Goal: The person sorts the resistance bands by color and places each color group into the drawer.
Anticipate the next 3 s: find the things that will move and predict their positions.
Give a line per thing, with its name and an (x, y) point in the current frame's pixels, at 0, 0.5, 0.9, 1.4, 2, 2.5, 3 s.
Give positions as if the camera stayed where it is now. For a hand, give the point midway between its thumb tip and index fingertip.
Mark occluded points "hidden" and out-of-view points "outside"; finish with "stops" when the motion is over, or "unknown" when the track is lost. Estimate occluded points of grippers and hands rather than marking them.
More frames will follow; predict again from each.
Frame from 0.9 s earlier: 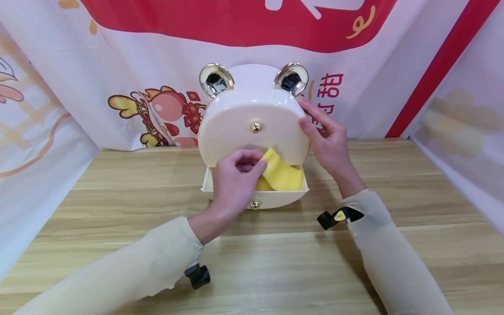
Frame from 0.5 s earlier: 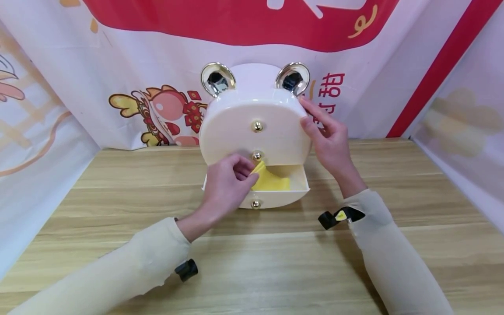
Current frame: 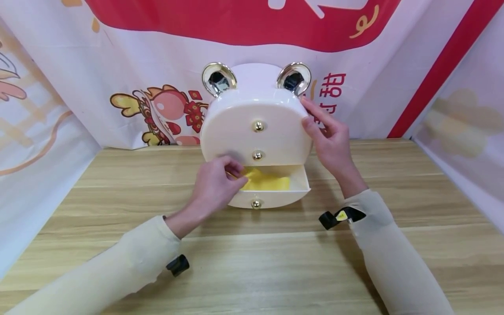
white drawer with gold knob: (257, 196) (257, 196) (257, 196) (258, 196) (258, 192) (258, 185) (257, 176)
left hand: (239, 176) (234, 177) (250, 210) (253, 206) (253, 203) (254, 194) (253, 182)

